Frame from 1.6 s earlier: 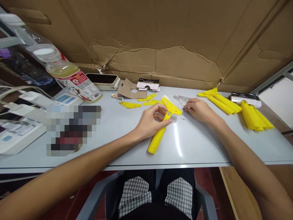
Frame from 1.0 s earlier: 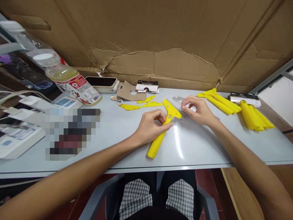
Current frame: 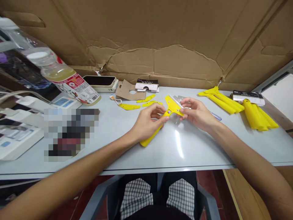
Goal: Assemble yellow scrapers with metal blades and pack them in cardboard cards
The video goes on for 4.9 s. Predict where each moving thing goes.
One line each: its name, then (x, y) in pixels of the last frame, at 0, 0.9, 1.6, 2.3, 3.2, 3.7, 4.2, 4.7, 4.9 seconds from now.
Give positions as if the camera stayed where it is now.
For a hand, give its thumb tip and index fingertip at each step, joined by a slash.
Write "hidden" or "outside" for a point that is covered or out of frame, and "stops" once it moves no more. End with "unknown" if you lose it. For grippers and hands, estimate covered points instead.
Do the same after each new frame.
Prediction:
yellow scraper with metal blade: (161, 123) (167, 109) (167, 108) (152, 120) (155, 125) (158, 126) (162, 132) (162, 136) (162, 136)
left hand: (170, 118)/(165, 115) (165, 123)/(173, 112) (162, 121)/(173, 112) (159, 105)/(161, 94) (166, 112)/(164, 99) (170, 115)/(168, 103) (175, 122)/(174, 111) (177, 125)/(175, 115) (177, 126)/(175, 117)
right hand: (179, 110)/(181, 104) (178, 110)/(180, 105) (178, 110)/(179, 105) (192, 115)/(190, 117) (188, 117)/(186, 118) (189, 114)/(189, 117) (181, 112)/(182, 115) (180, 115)/(178, 116) (179, 115)/(179, 114)

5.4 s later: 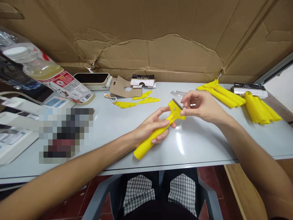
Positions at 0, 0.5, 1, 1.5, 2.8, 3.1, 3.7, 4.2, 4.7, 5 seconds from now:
yellow scraper with metal blade: (160, 131) (156, 126) (156, 127) (156, 127) (156, 126) stops
small clear-handled screwdriver: (214, 109) (212, 108) (186, 110) (187, 108) (191, 102) (190, 101) (188, 97) (187, 102) stops
tiny metal screw: (174, 109) (169, 103) (169, 104) (168, 104) (168, 104) (168, 104) (167, 103) stops
left hand: (172, 121)/(173, 109) (166, 113)/(166, 102) (167, 114)/(165, 106) (168, 115)/(166, 106) (167, 114)/(164, 105) (167, 113)/(164, 105) (166, 113)/(163, 105) stops
right hand: (178, 114)/(184, 105) (206, 106)/(207, 106) (187, 111)/(186, 112) (188, 110)/(186, 110) (190, 104)/(197, 103) (188, 104)/(191, 104) (191, 97)/(195, 98) (187, 103)/(185, 102) (184, 104)/(180, 107) (185, 103)/(181, 105)

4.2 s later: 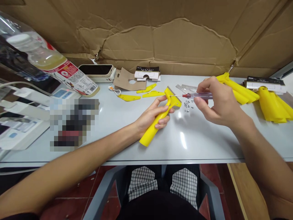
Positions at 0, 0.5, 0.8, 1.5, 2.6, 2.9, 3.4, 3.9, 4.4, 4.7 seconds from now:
right hand: (194, 97)/(192, 96) (191, 98)/(187, 101) (192, 97)/(188, 99) (193, 97)/(188, 99) (196, 96)/(196, 95) (198, 98)/(200, 94) (198, 94)/(197, 90) (196, 99)/(198, 94) (196, 98)/(198, 93) (195, 95)/(196, 95)

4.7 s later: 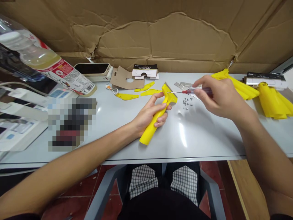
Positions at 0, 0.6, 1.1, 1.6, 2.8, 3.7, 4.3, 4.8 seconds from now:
yellow scraper with metal blade: (157, 117) (157, 117) (157, 117) (157, 118) (157, 117) (158, 118) (157, 115) (151, 111)
small clear-handled screwdriver: (193, 91) (193, 91) (193, 91) (193, 90) (191, 91) (194, 94) (194, 100) (223, 106)
left hand: (168, 105)/(165, 95) (168, 104)/(165, 96) (169, 105)/(165, 94) (168, 104)/(165, 94) (170, 104)/(169, 98) (172, 106)/(172, 96) (169, 104)/(168, 94) (160, 94)/(159, 96)
right hand: (194, 92)/(195, 92) (194, 93)/(196, 92) (194, 89)/(199, 94) (194, 89)/(199, 94) (192, 96)/(193, 93) (195, 97)/(185, 91) (193, 103)/(189, 102) (216, 101)/(218, 101)

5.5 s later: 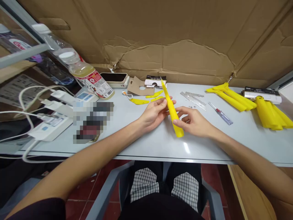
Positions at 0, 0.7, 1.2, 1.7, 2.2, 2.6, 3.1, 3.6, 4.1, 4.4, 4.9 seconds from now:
yellow scraper with metal blade: (172, 111) (177, 112) (180, 110) (198, 92) (200, 90) (197, 97) (186, 115) (182, 120) (173, 116) (170, 113) (171, 120)
black and white packaging card: (155, 81) (155, 81) (157, 82) (173, 92) (184, 107) (186, 112) (191, 113) (187, 110) (178, 104) (173, 100) (171, 98)
left hand: (170, 99)/(171, 99) (156, 77)/(156, 79) (151, 83)/(149, 72) (166, 93)/(165, 93) (178, 109)/(176, 109) (178, 106)/(178, 104) (186, 119)/(180, 108) (184, 118)/(180, 107) (180, 105)/(171, 101) (175, 102)/(167, 97) (171, 100)/(160, 93)
right hand: (172, 122)/(171, 115) (172, 122)/(176, 119) (177, 117)/(179, 110) (194, 98)/(197, 94) (193, 96)/(198, 94) (190, 100)/(191, 102) (183, 112)/(185, 112) (181, 114)/(184, 115) (186, 107)/(187, 97) (174, 116)/(169, 118) (168, 138)/(169, 121)

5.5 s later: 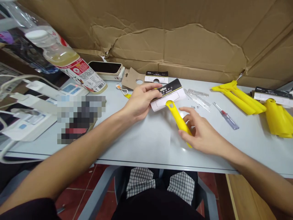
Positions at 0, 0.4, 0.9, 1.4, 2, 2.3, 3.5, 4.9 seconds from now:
yellow scraper with metal blade: (178, 118) (184, 128) (182, 138) (176, 131) (176, 128) (175, 128) (175, 128) (203, 150)
black and white packaging card: (168, 96) (169, 118) (174, 114) (176, 108) (176, 106) (176, 106) (176, 106) (195, 142)
left hand: (164, 95)/(162, 87) (167, 116)/(171, 116) (168, 107)/(173, 105) (170, 103)/(170, 105) (164, 114)/(168, 106) (151, 132)/(157, 116) (156, 128)/(158, 112) (156, 128)/(155, 114)
right hand: (179, 132)/(177, 111) (178, 127)/(174, 119) (177, 133)/(175, 118) (174, 126)/(176, 112) (188, 122)/(189, 106) (197, 135)/(203, 115) (193, 132)/(200, 114) (208, 161)/(194, 150)

